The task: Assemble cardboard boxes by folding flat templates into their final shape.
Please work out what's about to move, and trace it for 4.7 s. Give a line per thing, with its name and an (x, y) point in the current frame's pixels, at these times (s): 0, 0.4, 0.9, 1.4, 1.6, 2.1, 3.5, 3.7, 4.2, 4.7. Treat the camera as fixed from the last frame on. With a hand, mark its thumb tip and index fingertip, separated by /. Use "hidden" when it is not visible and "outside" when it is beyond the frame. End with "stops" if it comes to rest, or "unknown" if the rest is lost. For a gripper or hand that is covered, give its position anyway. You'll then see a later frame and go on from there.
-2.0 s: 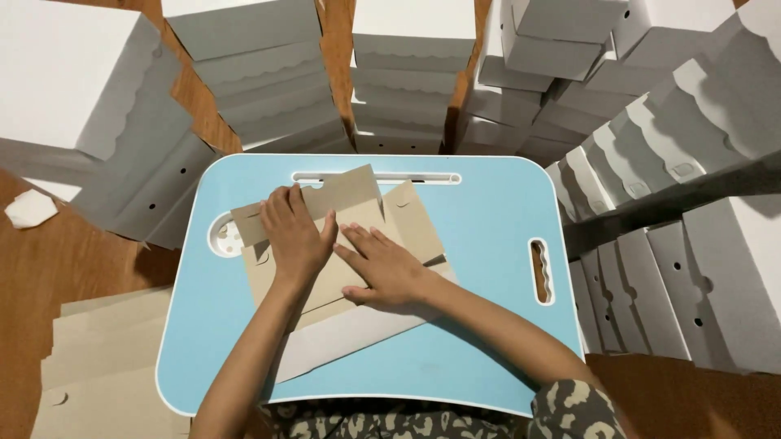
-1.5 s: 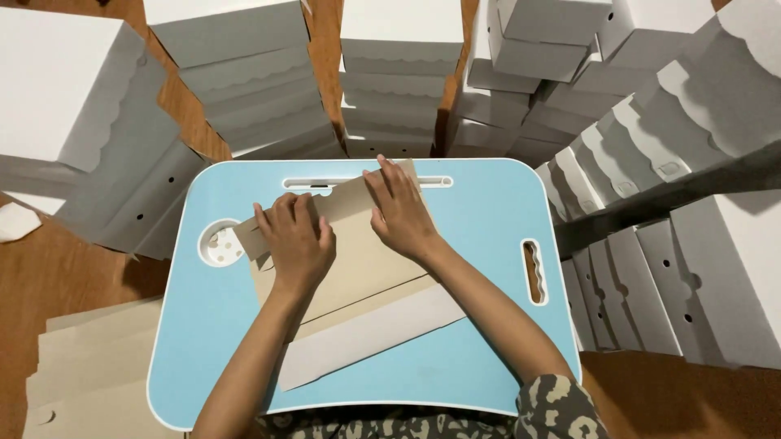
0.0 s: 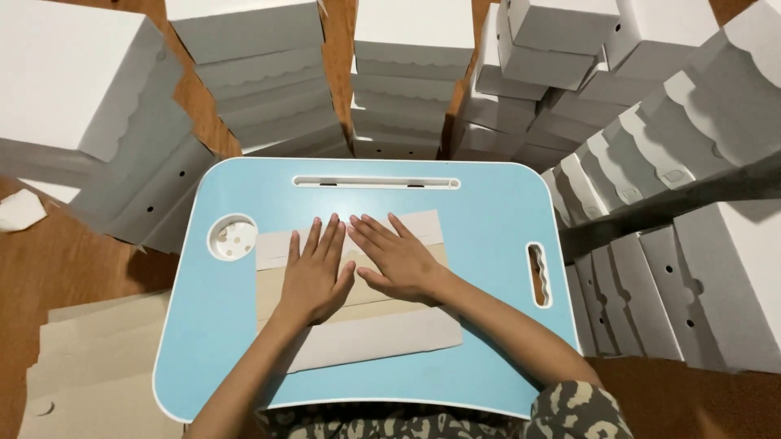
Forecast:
brown and white cardboard box template: (356, 293) (359, 286) (362, 283) (373, 278) (372, 278) (391, 236) (401, 200) (400, 203) (398, 198) (452, 208)
left hand: (353, 264)/(344, 227) (324, 250)/(303, 221) (362, 241)/(347, 209) (302, 251)/(310, 223) (283, 232)/(299, 220) (294, 235)/(285, 203) (381, 274)/(380, 269) (383, 287)/(384, 272) (370, 283)/(372, 259) (379, 286)/(391, 261)
right hand: (358, 272)/(347, 232) (386, 266)/(390, 223) (386, 258)/(374, 221) (420, 242)/(419, 204) (422, 275)/(411, 232) (401, 326)/(373, 303) (387, 311)/(386, 304) (390, 309)/(388, 307) (399, 290)/(396, 287) (412, 289)/(416, 289)

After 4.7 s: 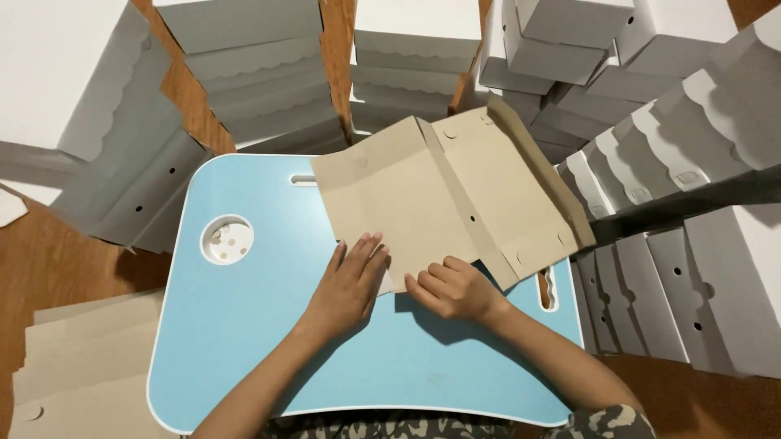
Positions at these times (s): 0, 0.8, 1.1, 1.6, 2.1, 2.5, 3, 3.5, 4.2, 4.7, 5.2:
brown and white cardboard box template: (449, 199) (446, 209) (447, 211) (438, 191) (442, 200) (446, 201) (436, 200) (434, 203) (363, 208) (318, 252) (314, 244)
left hand: (375, 279)/(387, 253) (395, 287)/(392, 247) (396, 286)/(381, 235) (336, 288)/(344, 278) (373, 291)/(386, 279) (383, 300)/(392, 289) (385, 306)/(391, 295) (330, 266)/(344, 256) (336, 332)/(342, 316) (380, 346)/(398, 300) (400, 321)/(409, 280)
right hand: (408, 281)/(413, 281) (386, 299)/(382, 249) (389, 297)/(383, 248) (402, 282)/(400, 282) (392, 308)/(394, 308) (391, 298)/(400, 307) (390, 296)/(396, 300) (398, 305)/(392, 304) (451, 261)/(455, 272) (450, 268)/(410, 253) (454, 280)/(436, 286)

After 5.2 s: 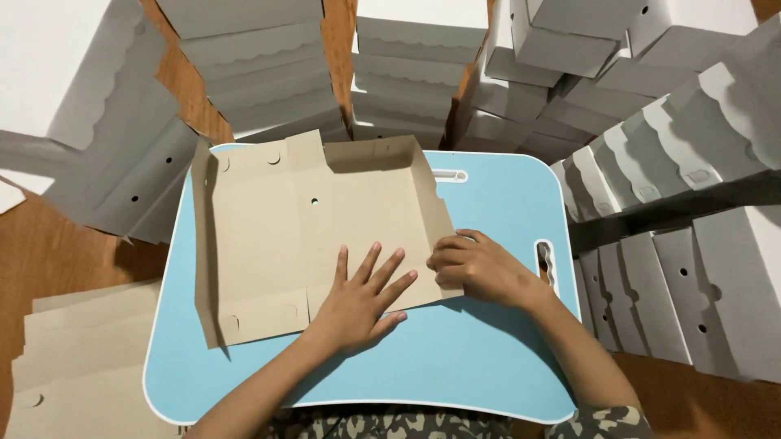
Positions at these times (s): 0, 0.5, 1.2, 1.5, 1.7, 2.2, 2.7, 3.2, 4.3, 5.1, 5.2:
brown and white cardboard box template: (320, 237) (310, 237) (307, 234) (311, 235) (310, 240) (306, 246) (301, 255) (304, 266) (320, 244) (331, 226) (329, 227)
left hand: (406, 316)/(415, 275) (383, 293)/(408, 270) (366, 264)/(372, 255) (377, 277)/(380, 267) (391, 289)/(389, 260) (396, 289)/(401, 253) (401, 294)/(405, 249) (407, 287)/(410, 258) (392, 300)/(413, 283) (397, 276)/(408, 273) (399, 280)/(408, 271)
right hand: (461, 276)/(442, 281) (451, 245)/(436, 239) (435, 250)/(432, 245) (425, 254)/(424, 255) (424, 258)/(428, 260) (412, 264)/(420, 270) (410, 276)/(415, 277) (412, 276)/(412, 275) (427, 277)/(427, 278) (435, 270)/(431, 269) (435, 266)/(428, 266)

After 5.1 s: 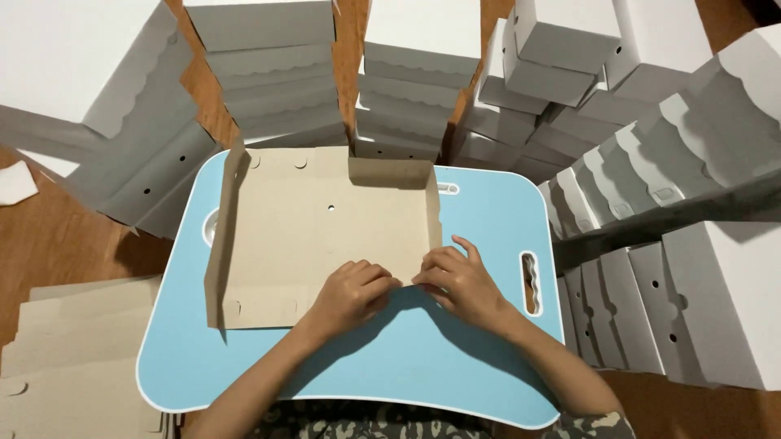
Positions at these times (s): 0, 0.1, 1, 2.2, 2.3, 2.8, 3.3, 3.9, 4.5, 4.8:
brown and white cardboard box template: (325, 237) (322, 237) (288, 263) (296, 261) (295, 262) (300, 264) (308, 266) (326, 255) (364, 221) (367, 219)
left hand: (386, 288)/(396, 286) (387, 292)/(396, 283) (391, 286)/(398, 274) (392, 290)/(399, 275) (392, 287)/(398, 274) (400, 300)/(403, 280) (389, 316)/(409, 304) (396, 311)/(404, 284) (388, 327)/(377, 247) (386, 289)/(368, 243)
right hand: (423, 285)/(419, 283) (423, 280)/(416, 279) (393, 301)/(394, 300) (401, 298)/(402, 304) (402, 296)/(402, 302) (418, 279)/(412, 275) (422, 304)/(420, 299) (442, 289)/(440, 285) (469, 255)/(466, 251) (427, 283)/(423, 244)

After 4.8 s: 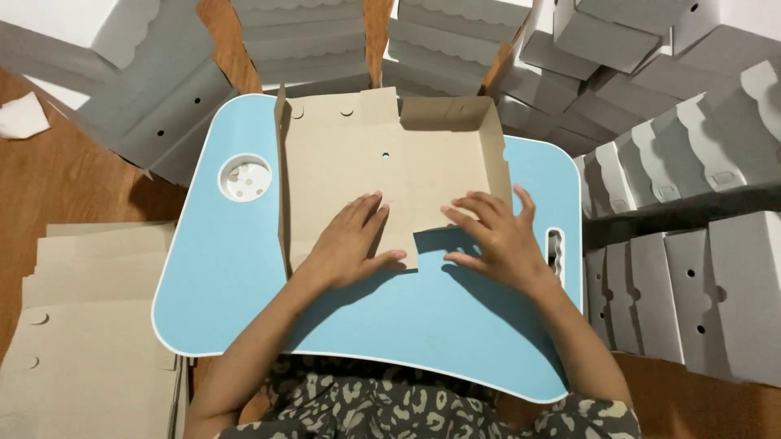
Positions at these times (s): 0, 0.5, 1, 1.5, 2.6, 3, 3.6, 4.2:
brown and white cardboard box template: (388, 182) (383, 184) (419, 177) (465, 156) (438, 180) (431, 179) (433, 184) (437, 187)
left hand: (403, 257)/(386, 208) (252, 230)/(259, 199) (272, 182)/(313, 180) (382, 232)/(401, 210) (367, 229)/(388, 220) (351, 268)/(373, 264) (385, 188)/(410, 194) (330, 149)/(364, 154)
right hand: (446, 255)/(446, 214) (429, 239)/(419, 237) (436, 229)/(438, 229) (489, 235)/(504, 227) (457, 262)/(459, 255) (455, 265)/(454, 256) (454, 242)/(436, 218) (458, 237)/(446, 208)

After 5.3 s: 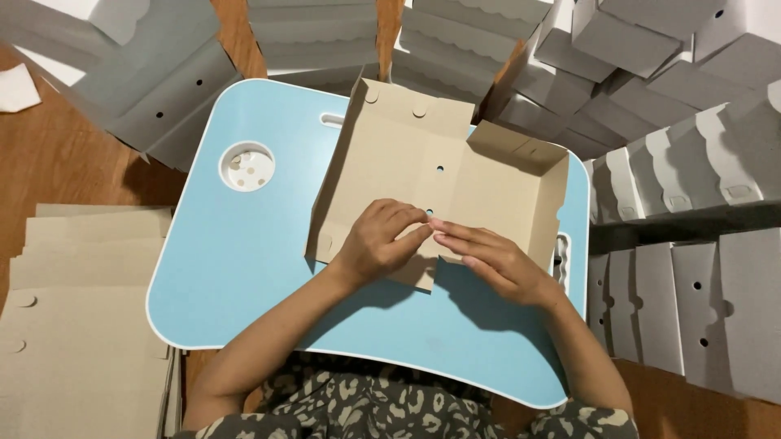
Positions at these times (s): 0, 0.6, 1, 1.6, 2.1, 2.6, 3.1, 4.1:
brown and white cardboard box template: (439, 187) (436, 190) (433, 191) (433, 191) (437, 185) (433, 170) (427, 171) (442, 179)
left hand: (428, 227)/(428, 230) (246, 143)/(246, 142) (241, 157)/(244, 154) (257, 137)/(253, 138) (423, 287)/(419, 243) (400, 244)/(419, 217) (408, 226)/(405, 223) (435, 246)/(456, 232)
right hand: (464, 257)/(435, 238) (444, 262)/(430, 243) (443, 263)/(428, 245) (438, 282)/(428, 253) (463, 251)/(455, 241) (482, 234)/(469, 213) (467, 233)/(456, 222) (406, 271)/(412, 274)

